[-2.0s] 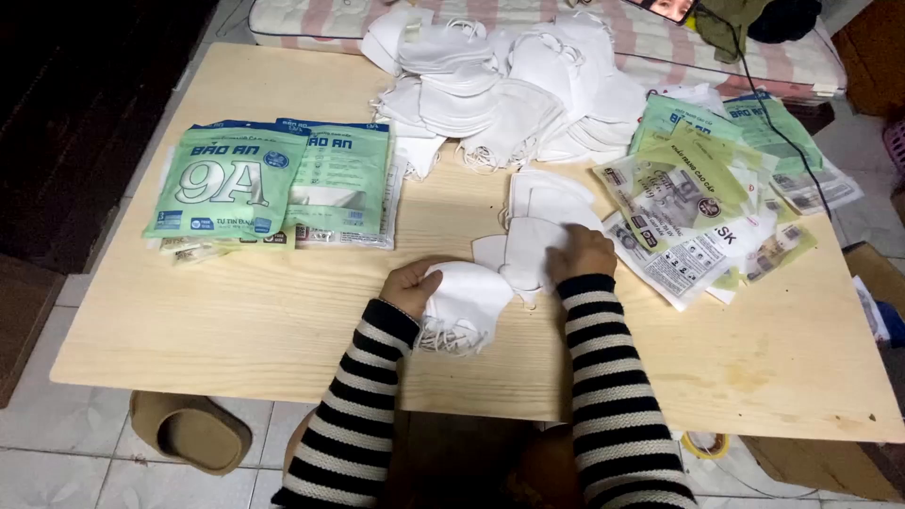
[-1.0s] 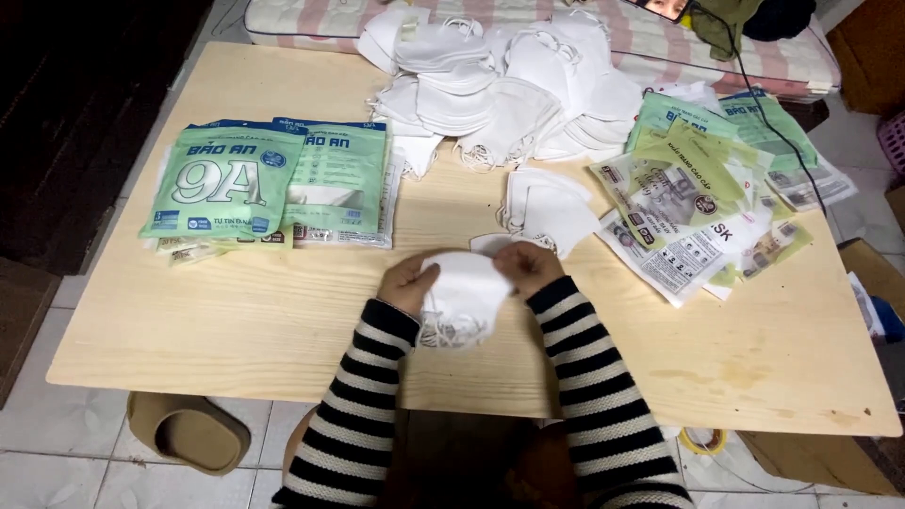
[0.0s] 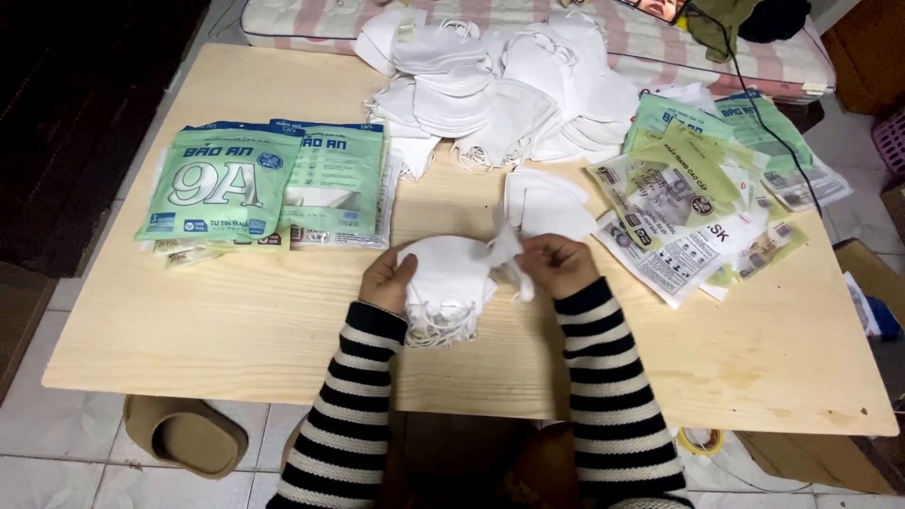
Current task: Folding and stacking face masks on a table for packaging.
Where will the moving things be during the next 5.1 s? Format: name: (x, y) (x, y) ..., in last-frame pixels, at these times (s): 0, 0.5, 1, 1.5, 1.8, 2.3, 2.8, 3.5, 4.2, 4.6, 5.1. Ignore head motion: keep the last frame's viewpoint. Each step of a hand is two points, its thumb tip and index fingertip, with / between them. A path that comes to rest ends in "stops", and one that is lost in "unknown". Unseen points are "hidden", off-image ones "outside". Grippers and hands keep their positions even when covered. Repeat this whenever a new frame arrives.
stack of white face masks: (447, 287) (461, 302) (462, 307) (465, 312) (467, 314) (454, 284) (457, 292) (459, 303) (461, 299) (462, 302) (462, 306)
white face mask: (509, 259) (471, 297) (470, 302) (471, 307) (470, 306) hidden hidden hidden hidden hidden hidden
white face mask: hidden hidden hidden hidden (550, 209) (550, 209) (539, 230) (527, 254) (469, 289) hidden hidden
white face mask: hidden hidden hidden hidden hidden hidden hidden hidden (542, 200) (542, 200) (530, 239)
left hand: (414, 253)/(413, 239) (444, 267)/(447, 251) (447, 269)/(452, 256) (452, 271)/(464, 269) (462, 282)/(466, 266) (423, 257)/(423, 241) (430, 261)/(429, 248) (436, 270)/(440, 260) (439, 265)/(442, 259) (440, 266)/(443, 261) (443, 272)/(444, 271)
right hand: (514, 259)/(518, 243) (467, 284)/(476, 249) (477, 277)/(483, 269) (478, 272)/(476, 271) (473, 273)/(474, 264) (549, 252)/(556, 233) (545, 251)/(548, 246) (548, 241)/(553, 234) (511, 244)/(513, 235) (544, 243)/(542, 228) (547, 242)/(555, 224)

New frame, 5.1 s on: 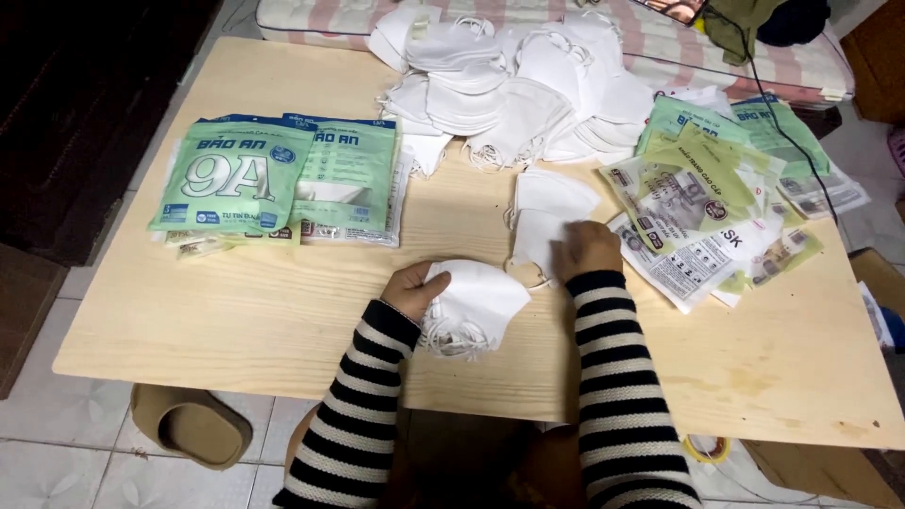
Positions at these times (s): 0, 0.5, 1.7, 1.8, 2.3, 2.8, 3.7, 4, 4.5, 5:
white face mask: (540, 240) (538, 238) (483, 299) hidden hidden hidden hidden hidden hidden hidden
white face mask: hidden hidden (555, 201) (555, 201) (534, 255) (541, 247) (477, 294) hidden hidden hidden
white face mask: hidden hidden hidden hidden hidden hidden (553, 199) (553, 218) (541, 240) (525, 248)
left hand: (453, 270)/(454, 270) (450, 273)/(455, 263) (449, 278)/(447, 246) (447, 284)/(445, 240) (455, 287)/(459, 270) (451, 287)/(461, 274) (451, 274)/(449, 274) (449, 269)/(450, 269) (444, 261)/(448, 253) (440, 256)/(451, 255)
right hand: (557, 243)/(565, 225) (571, 227)/(573, 224) (548, 247)/(555, 231) (555, 248)/(557, 236) (563, 246)/(563, 237) (566, 237)/(567, 235) (543, 249)/(545, 239) (551, 268)/(551, 266) (551, 254)/(583, 213) (557, 237)/(558, 229)

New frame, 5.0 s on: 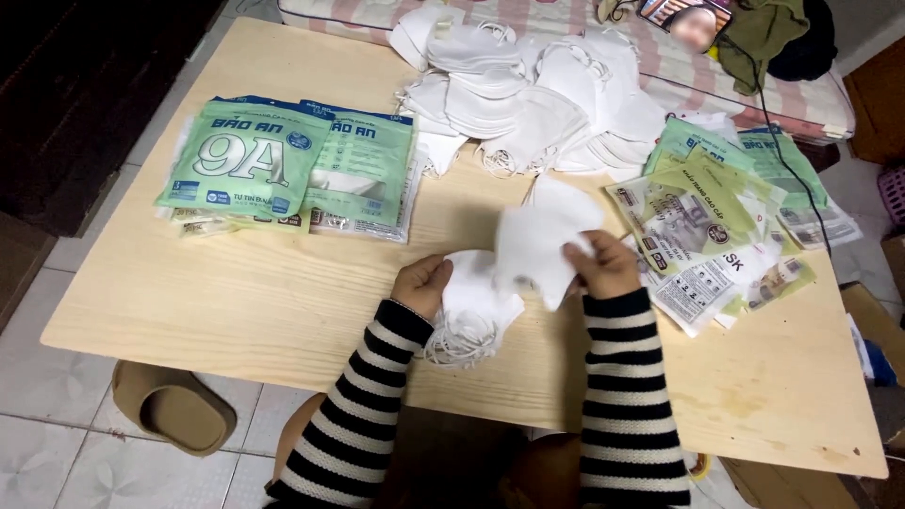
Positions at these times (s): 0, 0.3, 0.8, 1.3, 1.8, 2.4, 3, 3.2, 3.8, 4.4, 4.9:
white face mask: (534, 254) (488, 284) (480, 270) hidden hidden hidden hidden hidden hidden hidden hidden
white face mask: hidden (564, 236) (564, 236) (555, 245) (553, 248) (477, 287) hidden hidden hidden hidden hidden
white face mask: hidden hidden hidden hidden hidden (560, 250) (552, 238) (554, 246) (480, 290) (473, 295) hidden
left hand: (449, 256)/(459, 256) (454, 259)/(464, 256) (429, 257)/(438, 249) (456, 262)/(463, 256) (447, 258)/(454, 254) (448, 254)/(460, 249) (462, 263)/(467, 258) (458, 268)/(462, 264) (449, 259)/(459, 262) (457, 266)/(464, 269) (463, 271)/(466, 268)
right hand: (568, 247)/(568, 239) (519, 268)/(520, 266) (556, 254)/(563, 244) (559, 259)/(565, 254) (579, 247)/(578, 234) (490, 286)/(485, 274) (551, 271)/(563, 250) (558, 267)/(560, 255) (492, 306)/(479, 291) (487, 303)/(481, 289) (558, 247)/(569, 231)

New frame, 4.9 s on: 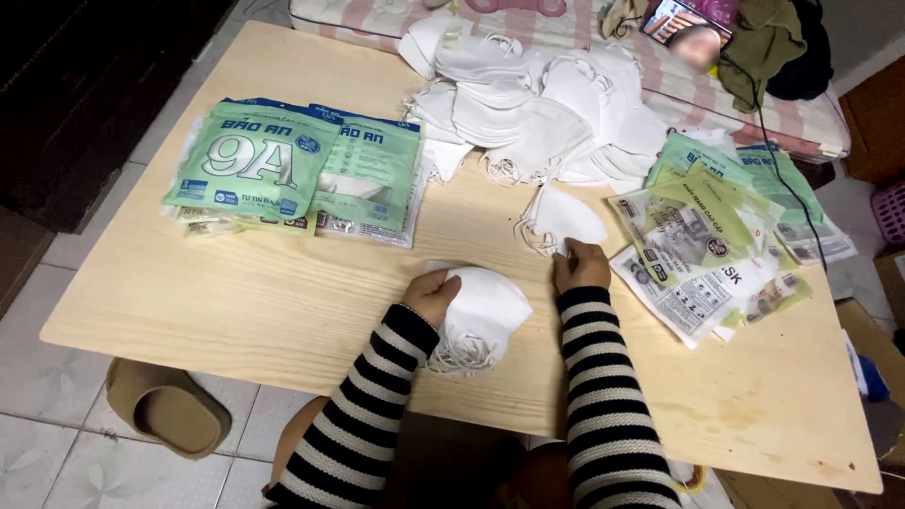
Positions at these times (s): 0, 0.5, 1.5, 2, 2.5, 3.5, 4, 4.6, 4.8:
white face mask: (566, 218) (541, 256) (522, 285) (493, 299) (486, 302) hidden hidden hidden hidden
white face mask: hidden hidden (559, 216) (559, 216) (559, 216) (559, 216) (557, 234) (557, 257) (550, 263)
left hand: (464, 275)/(467, 273) (462, 275)/(465, 272) (457, 272)/(462, 272) (447, 260)/(456, 265) (458, 269)/(460, 267) (457, 283)/(456, 248) (456, 285)/(472, 272) (462, 291)/(472, 275) (464, 289)/(471, 273)
right hand: (558, 255)/(568, 239) (552, 274)/(557, 274) (553, 268)/(560, 243) (515, 281)/(519, 266) (508, 285)/(514, 270) (540, 255)/(558, 233) (558, 273)/(554, 270) (563, 268)/(591, 242) (577, 258)/(580, 250)

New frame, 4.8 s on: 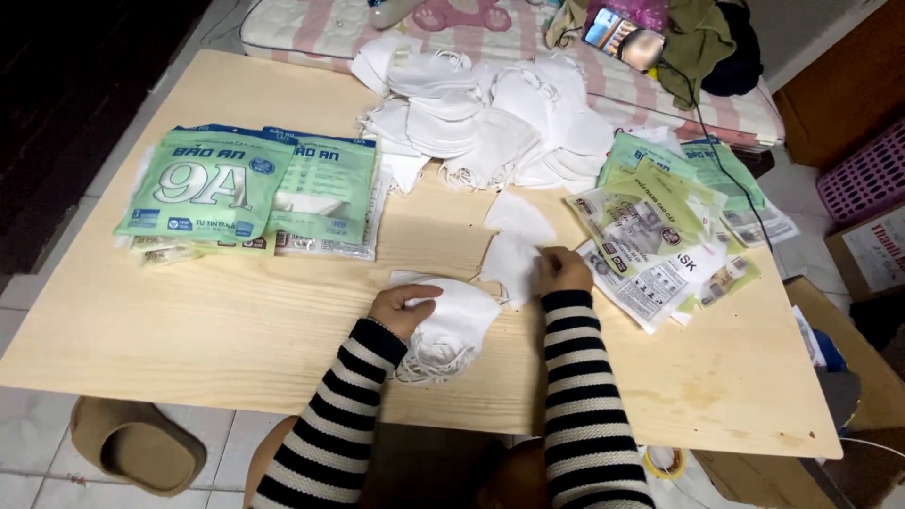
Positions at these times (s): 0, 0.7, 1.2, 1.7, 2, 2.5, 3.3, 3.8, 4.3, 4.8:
stack of white face masks: (447, 327) (442, 328) (437, 331) (451, 326) (453, 323) (444, 307) (446, 321) (441, 324) (430, 327) (517, 257)
white face mask: (512, 267) (457, 305) (479, 285) (459, 311) hidden hidden hidden hidden hidden hidden
white face mask: (519, 218) (519, 218) (519, 218) (519, 218) (517, 213) (507, 265) (524, 266) (442, 306) hidden hidden
thin bunch of white face masks: hidden hidden hidden hidden hidden hidden hidden hidden (362, 256) (384, 265)
left hand: (431, 299)/(436, 283) (408, 259)/(430, 287) (429, 280)/(430, 282) (432, 290)/(430, 292) (430, 291)/(426, 287) (399, 269)/(410, 261) (410, 275)/(423, 268) (427, 277)/(435, 271) (315, 252)/(320, 247) (338, 253)/(342, 247)
right hand: (540, 260)/(543, 252) (486, 278)/(486, 275) (522, 258)/(520, 253) (502, 269)/(502, 257) (503, 242)/(517, 219) (518, 285)/(518, 282) (538, 255)/(549, 243) (447, 299)/(454, 279) (429, 322)/(453, 269) (528, 263)/(545, 219)

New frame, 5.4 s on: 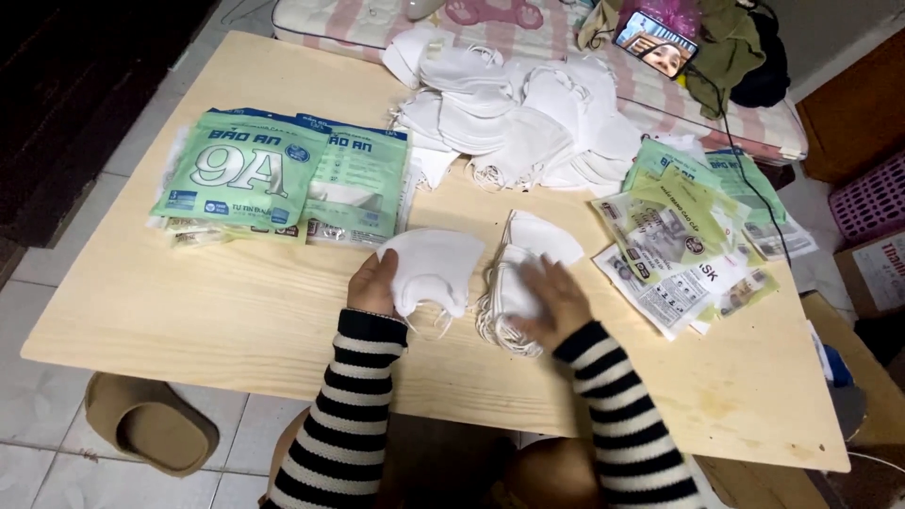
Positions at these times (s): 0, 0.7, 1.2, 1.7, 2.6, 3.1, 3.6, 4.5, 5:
stack of white face masks: (526, 283) (549, 255) (549, 256) (549, 256) (555, 248) stops
thin bunch of white face masks: (431, 269) (455, 289) (467, 302) (466, 300) (469, 312) (477, 308) (471, 303) (471, 311) (477, 305)
white face mask: hidden hidden hidden (553, 267) (485, 316) (483, 304) hidden hidden hidden
white face mask: hidden hidden hidden hidden hidden (545, 262) (545, 267) (481, 307) (483, 300)
left hand: (391, 248)/(394, 243) (426, 260)/(430, 255) (446, 270)/(451, 266) (447, 272)/(454, 270) (456, 274)/(467, 270) (455, 273)/(463, 266) stops
right hand: (502, 322)/(517, 262) (565, 261)/(563, 233) (546, 272)/(562, 244) (559, 263)/(566, 249) (486, 286)/(488, 281) (551, 261)/(568, 229) (550, 269)/(566, 245) (487, 284)/(493, 276) (546, 269)/(568, 237)

